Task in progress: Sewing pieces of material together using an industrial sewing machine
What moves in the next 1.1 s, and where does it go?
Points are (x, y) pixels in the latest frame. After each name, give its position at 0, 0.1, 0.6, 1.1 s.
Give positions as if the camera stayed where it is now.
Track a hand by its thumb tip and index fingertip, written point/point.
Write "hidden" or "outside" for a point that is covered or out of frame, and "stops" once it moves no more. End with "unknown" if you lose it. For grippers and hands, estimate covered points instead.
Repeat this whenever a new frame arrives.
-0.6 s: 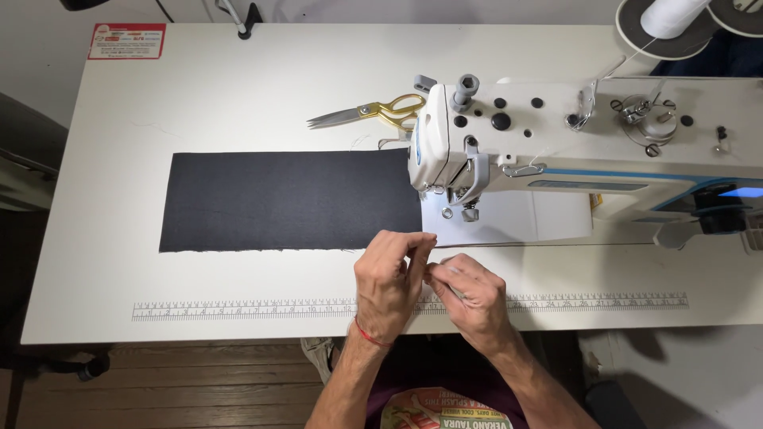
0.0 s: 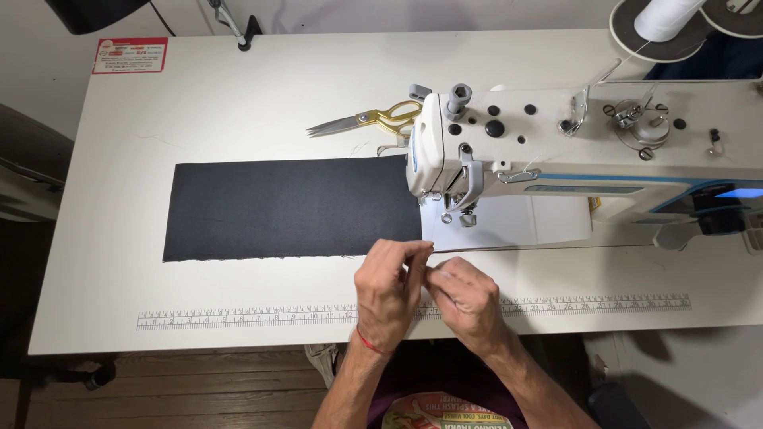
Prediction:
left hand: (425, 248)/(426, 248) (423, 243)/(428, 239) (428, 246)/(434, 244) (414, 229)/(435, 232)

